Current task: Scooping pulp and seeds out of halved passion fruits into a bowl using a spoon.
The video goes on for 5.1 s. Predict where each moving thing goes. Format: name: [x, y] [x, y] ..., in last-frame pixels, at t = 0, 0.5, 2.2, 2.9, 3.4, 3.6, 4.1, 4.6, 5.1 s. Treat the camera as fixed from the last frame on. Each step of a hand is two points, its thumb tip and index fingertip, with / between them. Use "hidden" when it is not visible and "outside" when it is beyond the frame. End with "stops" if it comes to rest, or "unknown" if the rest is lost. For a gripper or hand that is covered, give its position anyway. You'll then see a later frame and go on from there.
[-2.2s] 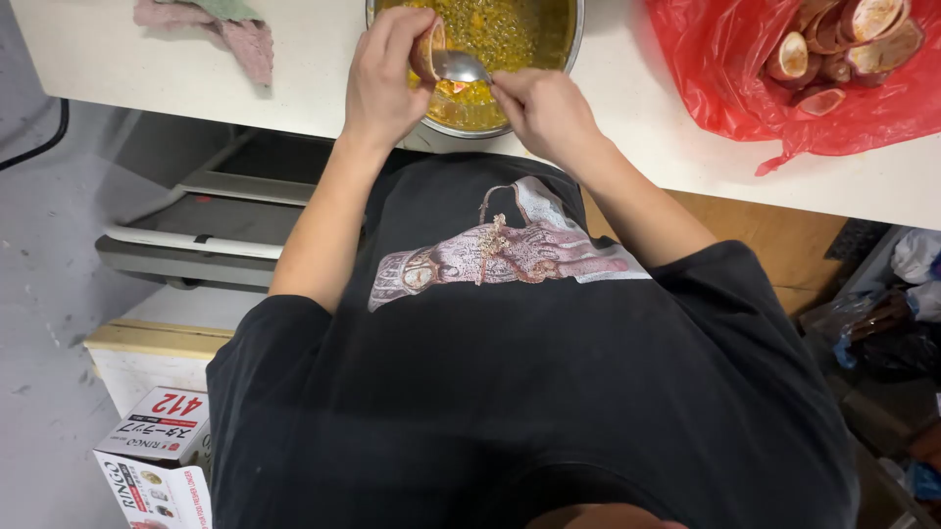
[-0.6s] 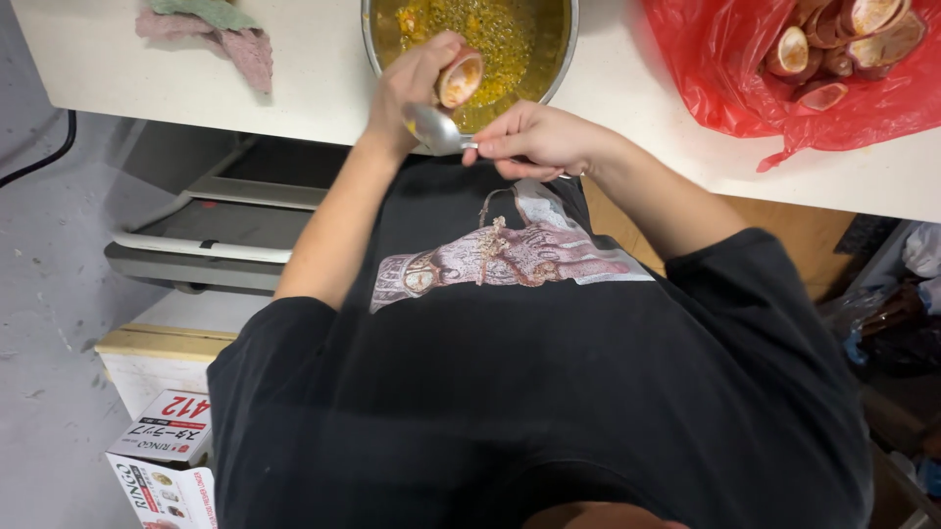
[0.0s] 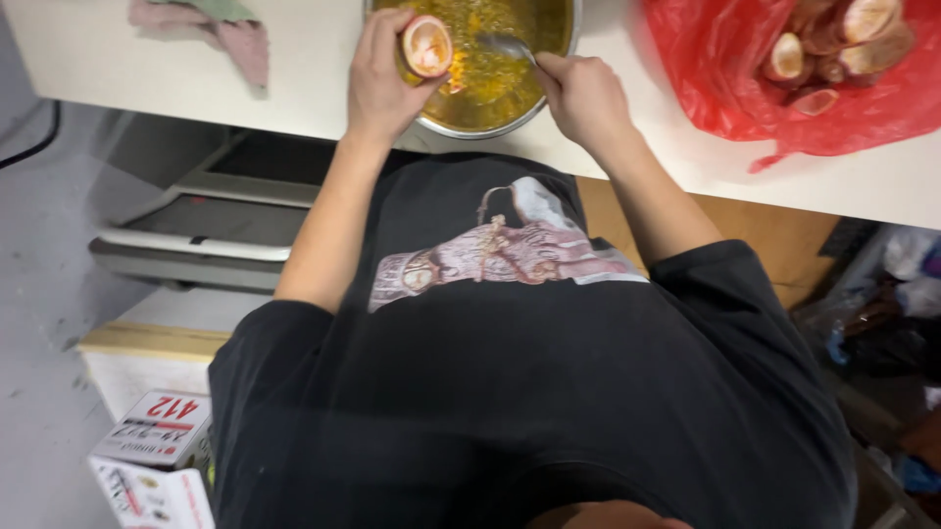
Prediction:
metal spoon: [515, 49] [532, 23] outside [572, 14] [559, 22] [552, 41] [551, 48] [556, 26] [560, 70]
passion fruit half: [425, 47] [501, 70] hidden hidden hidden hidden hidden hidden hidden
left hand: [451, 78]/[414, 22] [506, 101]/[485, 24] unknown
right hand: [540, 86]/[541, 80] [509, 123]/[549, 44] [700, 38]/[695, 23] [609, 57]/[603, 35] [606, 56]/[592, 32] [608, 58]/[588, 36] [601, 64]/[575, 43] [604, 56]/[591, 41] [577, 83]/[565, 91]

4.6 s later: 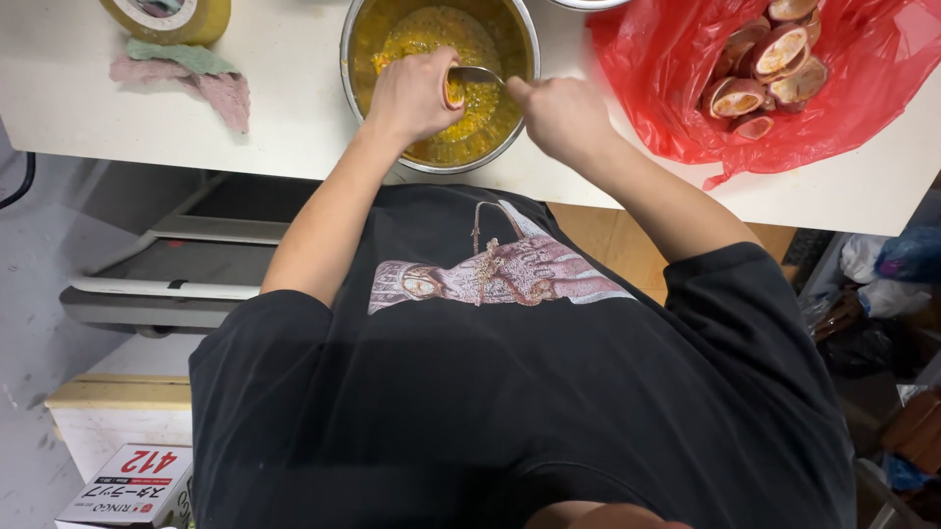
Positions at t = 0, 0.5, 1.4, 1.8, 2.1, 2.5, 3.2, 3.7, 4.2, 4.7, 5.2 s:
metal spoon: [482, 75] [490, 115] [479, 75] [469, 102] [477, 86] [482, 97] [484, 91] [480, 96] [476, 94] [482, 83] [471, 73]
passion fruit half: [450, 88] [465, 93] [439, 75] [442, 86] [443, 81] [451, 88] [451, 87] [449, 80] [448, 90] [440, 66] [441, 69]
left hand: [459, 101]/[452, 64] [466, 102]/[468, 69] [446, 89]/[439, 47] [439, 91]/[451, 55] [449, 94]/[449, 55] [463, 103]/[462, 67] [456, 96]/[459, 61] [449, 95]/[450, 60] [450, 89]/[453, 59] [442, 78]/[445, 44] [442, 69]/[448, 40]
right hand: [530, 101]/[517, 88] [508, 127]/[498, 134] [519, 112]/[507, 91] [499, 118]/[505, 119] [511, 109]/[517, 109] [511, 117]/[512, 116] [520, 104]/[526, 110] [513, 114]/[515, 110] [504, 111]/[497, 113] [513, 112]/[497, 118] [502, 93]/[497, 87]

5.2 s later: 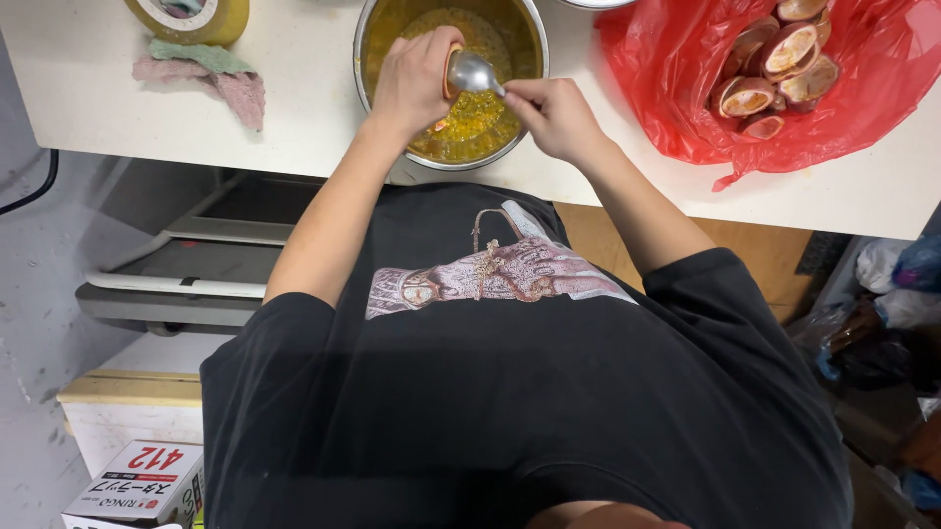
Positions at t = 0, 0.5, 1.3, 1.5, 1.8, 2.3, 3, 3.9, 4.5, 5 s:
metal spoon: [479, 76] [485, 90] [488, 89] [462, 104] [432, 114] [390, 117] [432, 90] hidden hidden [583, 41]
passion fruit half: [450, 72] [456, 73] [428, 87] [395, 86] [365, 100] [352, 107] [361, 97] hidden hidden hidden
left hand: [452, 72]/[457, 44] [449, 82]/[453, 51] [431, 98]/[424, 60] [414, 118]/[381, 60] [372, 125]/[357, 68] [357, 133]/[340, 62] [375, 120]/[348, 54] [485, 83]/[483, 21] unknown
right hand: [510, 97]/[505, 90] [518, 107]/[524, 109] [510, 113]/[507, 109] [493, 120]/[492, 115] [460, 131]/[459, 124] [413, 137]/[410, 130] [458, 116]/[456, 112] [794, 71]/[857, 45] [743, 99]/[760, 99] [618, 80]/[616, 63]

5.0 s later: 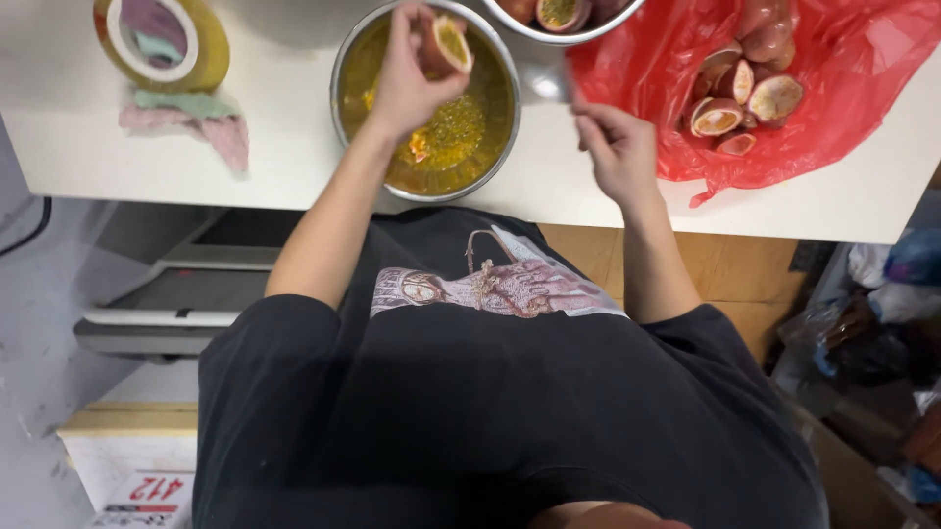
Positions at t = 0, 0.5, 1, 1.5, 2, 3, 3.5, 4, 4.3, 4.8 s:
metal spoon: [553, 84] [449, 115] [445, 129] [444, 122] [446, 117] [448, 137] [446, 135] [453, 129] [453, 147] [460, 142]
passion fruit half: [445, 47] [415, 118] [420, 121] [421, 124] [423, 127] [425, 134] [424, 131] [429, 136] stops
left hand: [466, 69]/[440, 19] [445, 143]/[418, 83] [443, 146]/[428, 85] [443, 150]/[432, 85] [443, 153]/[438, 88] [435, 162]/[436, 117] [437, 155]/[424, 110] [436, 157]/[424, 114] [434, 154]/[427, 120] [450, 175]/[428, 117]
right hand: [587, 118]/[585, 103] [486, 128]/[481, 115] [479, 143]/[477, 133] [476, 134]/[478, 129] [479, 130]/[478, 123] [472, 143]/[482, 142] [469, 141]/[479, 143] [477, 138]/[485, 151] [479, 150]/[487, 171] [483, 152]/[491, 153]

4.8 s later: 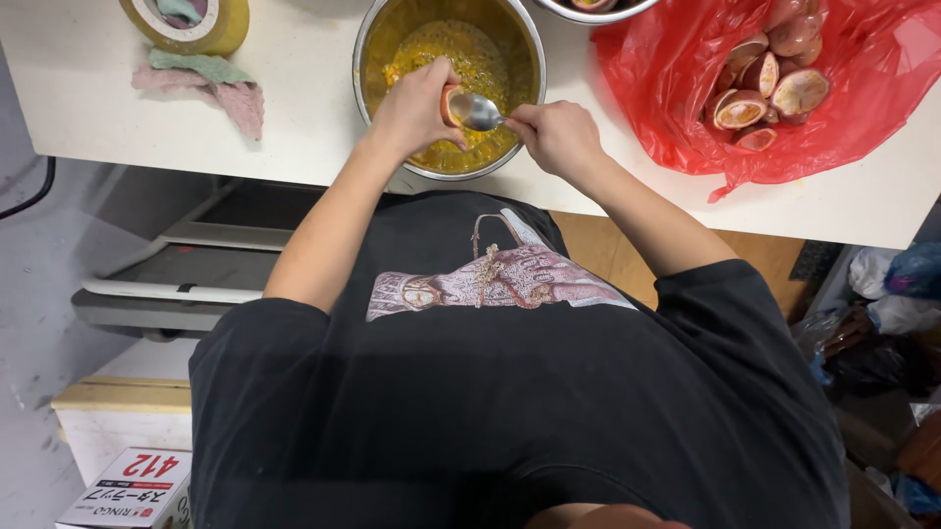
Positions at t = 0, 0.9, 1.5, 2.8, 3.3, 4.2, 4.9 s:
metal spoon: [482, 113] [477, 96] [477, 100] [402, 137] [403, 127] [468, 123] [403, 140]
passion fruit half: [451, 106] [435, 96] [431, 101] [370, 119] [371, 121] [394, 118] [384, 123]
left hand: [469, 148]/[451, 85] [464, 135]/[432, 82] [467, 136]/[428, 80] [394, 156]/[356, 101] [393, 160]/[356, 104] [416, 149]/[380, 96] [400, 158]/[364, 106]
right hand: [505, 125]/[513, 127] [509, 105]/[516, 106] [504, 112]/[514, 112] [431, 155]/[429, 150] [436, 149]/[436, 147] [497, 152]/[497, 145] [432, 164]/[435, 160]

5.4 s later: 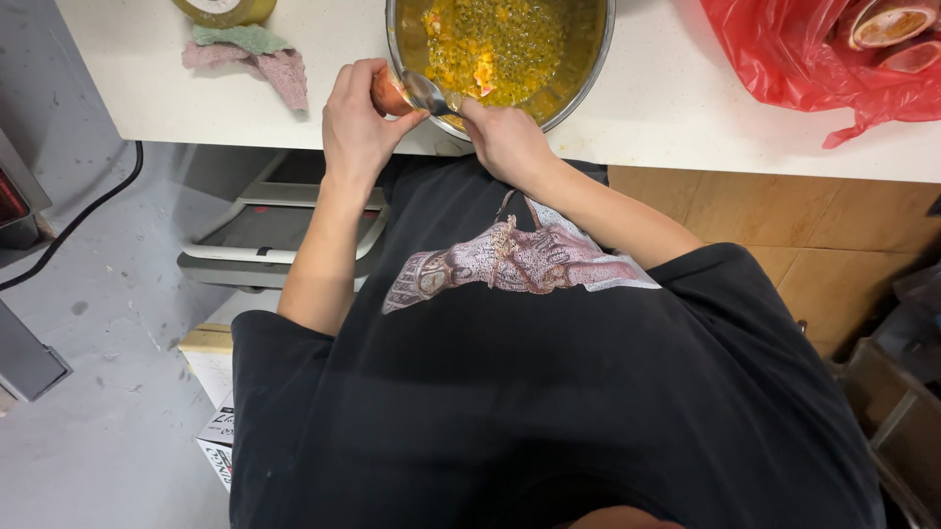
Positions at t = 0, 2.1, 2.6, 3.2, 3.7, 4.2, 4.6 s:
metal spoon: [432, 97] hidden outside outside outside outside outside
passion fruit half: [390, 91] outside outside stops
left hand: [425, 116]/[383, 69] outside unknown
right hand: [465, 124]/[470, 117] outside outside outside outside outside outside

